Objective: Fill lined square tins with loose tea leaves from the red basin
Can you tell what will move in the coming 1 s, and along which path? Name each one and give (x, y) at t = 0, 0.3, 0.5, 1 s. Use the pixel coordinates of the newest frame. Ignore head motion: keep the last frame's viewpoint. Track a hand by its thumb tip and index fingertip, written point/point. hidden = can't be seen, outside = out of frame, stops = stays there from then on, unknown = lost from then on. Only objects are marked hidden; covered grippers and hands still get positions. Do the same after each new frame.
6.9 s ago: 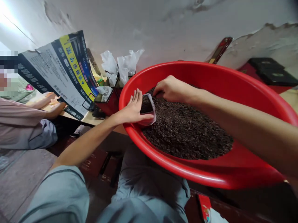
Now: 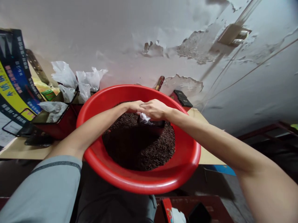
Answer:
red square tea tin: (154, 126) (158, 126) (163, 123) (150, 111)
translucent plastic liner bag: (147, 118) (150, 117) (158, 108) (152, 107)
left hand: (146, 114)/(146, 113) (151, 110)/(150, 110) (144, 103)/(145, 99) (147, 118)/(151, 95)
right hand: (143, 115)/(140, 116) (146, 111)/(140, 113) (156, 103)/(150, 103) (153, 102)/(155, 103)

